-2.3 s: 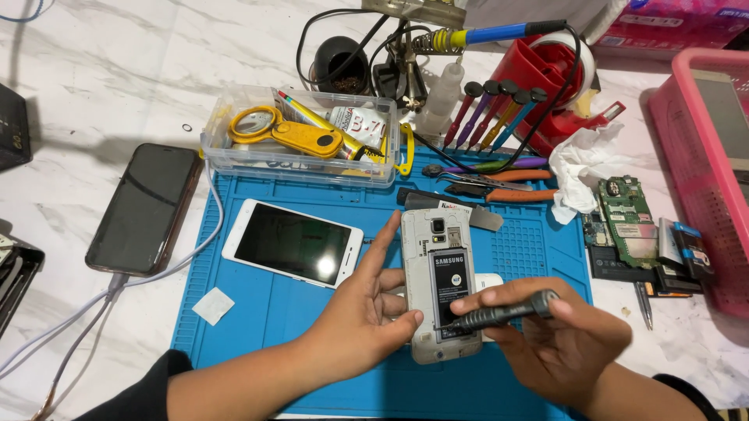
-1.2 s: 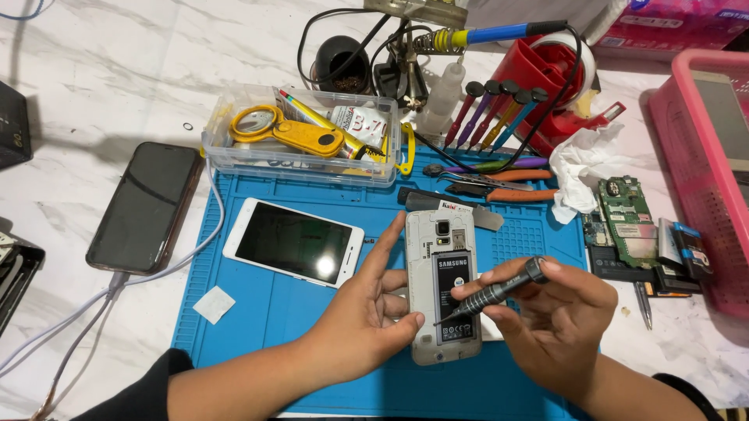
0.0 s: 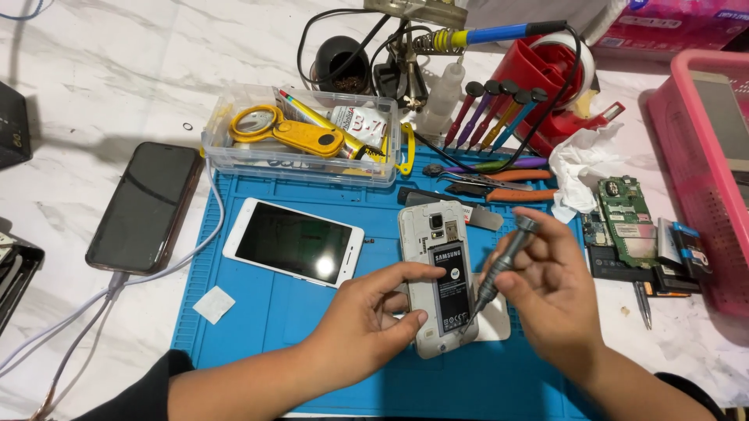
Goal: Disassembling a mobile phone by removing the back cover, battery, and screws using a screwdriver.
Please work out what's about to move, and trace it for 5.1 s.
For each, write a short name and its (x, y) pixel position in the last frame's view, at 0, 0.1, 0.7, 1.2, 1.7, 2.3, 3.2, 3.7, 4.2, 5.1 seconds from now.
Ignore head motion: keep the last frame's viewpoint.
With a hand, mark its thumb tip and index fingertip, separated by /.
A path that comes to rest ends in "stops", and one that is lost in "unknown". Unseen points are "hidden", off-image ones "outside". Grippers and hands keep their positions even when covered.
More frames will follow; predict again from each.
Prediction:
left hand: (426, 313)/(442, 276) (426, 314)/(442, 277) (424, 306)/(432, 257) (421, 305)/(428, 252) (419, 307)/(424, 250) (419, 307)/(423, 252) (420, 309)/(428, 258) (416, 306)/(422, 252) (418, 302)/(419, 247) (415, 290)/(413, 272)
right hand: (501, 275)/(514, 216) (497, 266)/(494, 217) (485, 280)/(501, 205) (475, 288)/(508, 222) (472, 282)/(500, 223) (473, 283)/(503, 223) (476, 288)/(507, 225) (483, 282)/(516, 225) (483, 281)/(523, 225) (486, 301)/(532, 249)

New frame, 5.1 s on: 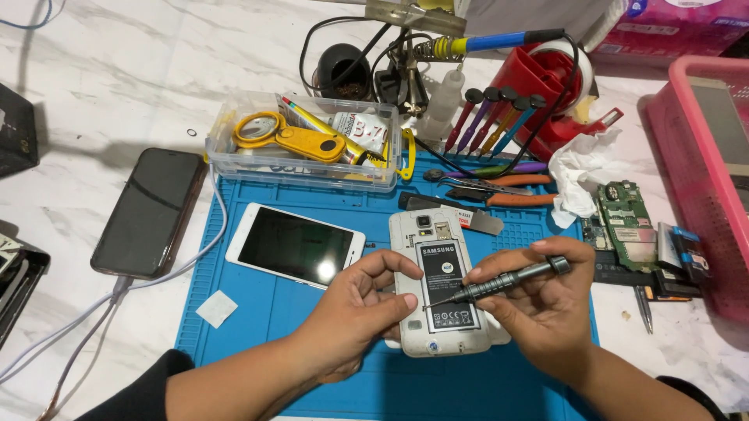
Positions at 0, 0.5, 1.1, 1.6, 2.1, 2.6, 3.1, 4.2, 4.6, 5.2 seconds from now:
grey metal precision screwdriver: (500, 283) (500, 288) (508, 330) (500, 337) (504, 334) (511, 331) (520, 304) (504, 312) (502, 312) (498, 303)
left hand: (417, 294)/(415, 276) (419, 293)/(412, 281) (419, 292)/(408, 284) (423, 302)/(409, 284) (420, 298)/(408, 283) (421, 299)/(405, 280) (418, 292)/(409, 279) (423, 309)/(418, 293) stops
right hand: (487, 305)/(532, 254) (486, 307)/(535, 262) (482, 335)/(557, 329) (486, 339)/(551, 333) (482, 336)/(548, 327) (479, 335)/(568, 326) (490, 315)/(569, 294) (480, 327)/(545, 296) (480, 328)/(540, 293) (472, 320)/(524, 277)

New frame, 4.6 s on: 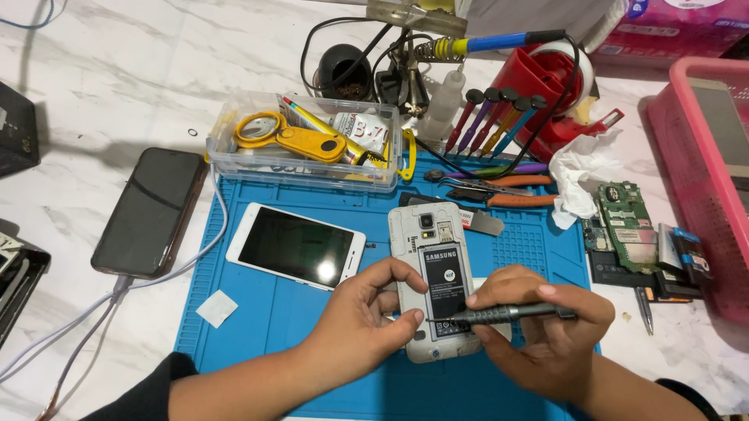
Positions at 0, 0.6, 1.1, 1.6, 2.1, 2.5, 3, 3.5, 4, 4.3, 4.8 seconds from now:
grey metal precision screwdriver: (503, 313) (499, 305) (482, 333) (481, 338) (477, 333) (482, 334) (480, 330) (482, 335) (488, 353) (478, 340) (479, 342)
left hand: (424, 309)/(419, 293) (423, 309)/(423, 293) (419, 303)/(422, 286) (420, 309)/(425, 291) (420, 320)/(432, 300) (417, 315)/(431, 297) (415, 313)/(429, 295) (418, 319)/(431, 299) (419, 318)/(431, 298) (414, 309)/(416, 274) (414, 302)/(399, 270)
right hand: (481, 330)/(541, 294) (473, 321)/(525, 279) (470, 342)/(498, 340) (466, 344)/(491, 346) (476, 349)/(487, 330) (464, 345)/(483, 332) (460, 352)/(487, 320) (459, 355)/(491, 331) (458, 361)/(482, 361) (461, 349)/(470, 342) (455, 353)/(480, 342)

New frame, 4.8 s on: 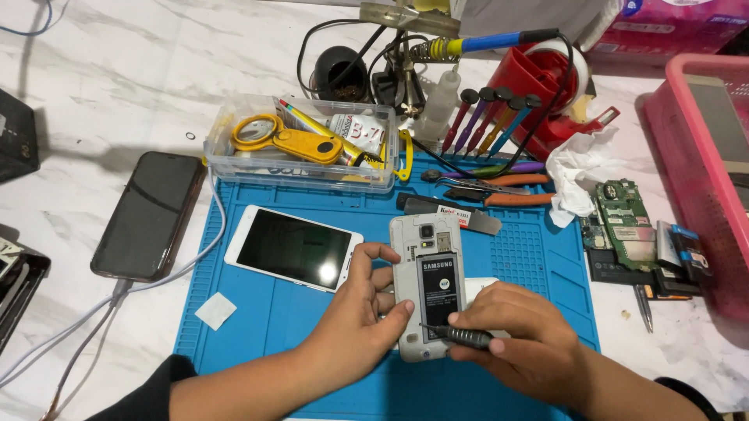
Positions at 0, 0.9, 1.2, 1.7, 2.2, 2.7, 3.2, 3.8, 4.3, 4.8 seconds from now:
white Samsung phone with exposed battery: (428, 287) (431, 292) (436, 297) (435, 294) (437, 319) (440, 315) (408, 274) (354, 226) (371, 231) (410, 267)
grey metal precision screwdriver: (476, 339) (478, 340) (479, 345) (482, 334) (529, 302) (519, 308) (525, 284) (465, 305) (454, 308) (508, 290)
left hand: (412, 300)/(397, 268) (413, 301)/(400, 256) (416, 305)/(392, 226) (417, 305)/(424, 256) (423, 315)/(433, 264) (420, 310)/(432, 276) (389, 275)/(395, 241) (363, 252)/(336, 204) (379, 260)/(351, 199) (410, 293)/(424, 279)
right hand: (453, 351)/(477, 339) (472, 351)/(496, 341) (461, 362)/(495, 346) (457, 355)/(502, 319) (486, 319)/(575, 297) (482, 322)/(565, 300) (491, 301)/(561, 262) (442, 328)/(455, 278) (431, 335)/(457, 290) (477, 317)/(531, 269)

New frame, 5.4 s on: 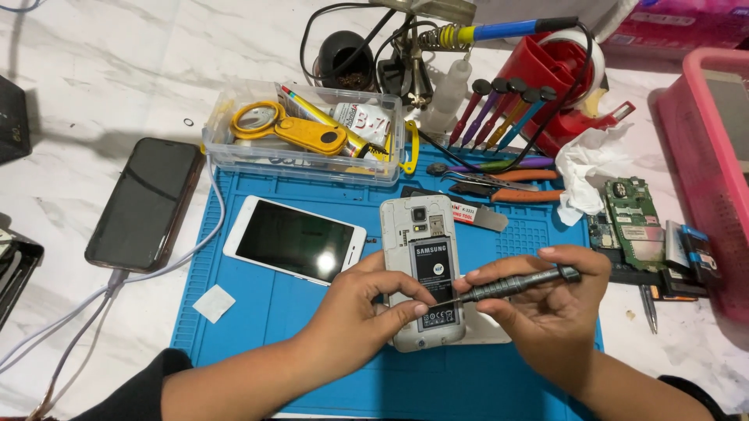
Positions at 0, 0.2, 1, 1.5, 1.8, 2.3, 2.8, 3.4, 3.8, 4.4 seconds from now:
white Samsung phone with exposed battery: (423, 274) (423, 276) (412, 259) (407, 252) (407, 252) (409, 254) (405, 248) stops
grey metal precision screwdriver: (510, 285) (513, 293) (510, 325) (507, 323) (502, 321) (486, 312) (482, 331) (482, 332) (490, 337) (487, 313)
left hand: (424, 304)/(430, 303) (426, 304)/(431, 303) (409, 290)/(415, 240) (406, 281)/(409, 232) (406, 282)/(409, 232) (408, 286)/(413, 234) (403, 277)/(406, 228) stops
right hand: (483, 310)/(539, 258) (479, 316)/(546, 265) (484, 337)/(564, 310) (482, 335)/(537, 301) (477, 335)/(528, 301) (465, 340)/(502, 299) (467, 345)/(466, 317) (479, 341)/(451, 309) (488, 348)/(462, 316) (476, 327)/(500, 318)

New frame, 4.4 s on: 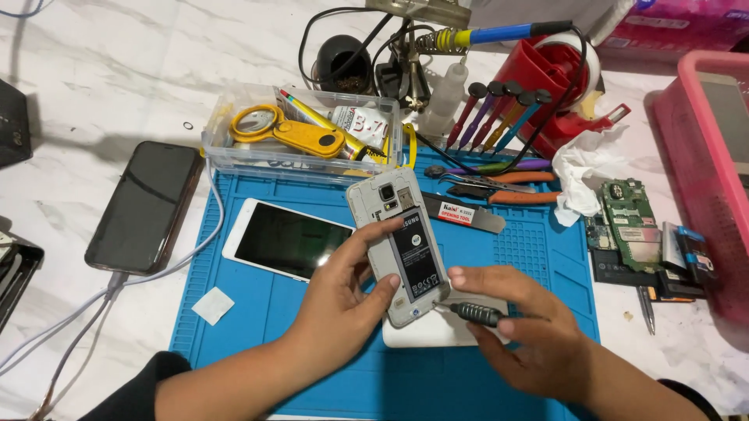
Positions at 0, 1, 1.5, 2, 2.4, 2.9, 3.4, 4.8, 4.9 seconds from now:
white Samsung phone with exposed battery: (399, 248) (399, 247) (402, 251) (401, 251) (404, 254) (403, 254) (407, 257) stops
grey metal precision screwdriver: (483, 315) (485, 332) (498, 312) (505, 314) (490, 317) (481, 329) (471, 333) (480, 365) (477, 351)
left hand: (399, 278)/(401, 227) (400, 279)/(404, 227) (399, 281)/(401, 225) (399, 278)/(402, 229) (401, 280)/(404, 234) (401, 280)/(403, 235) (405, 287)/(411, 238) stops
right hand: (473, 329)/(495, 319) (479, 338)/(439, 309) (465, 330)/(537, 305) (477, 328)/(556, 312) (465, 339)/(534, 306) (457, 346)/(514, 318) (457, 354)/(491, 331) (467, 372)/(432, 339) (442, 357)/(465, 355)

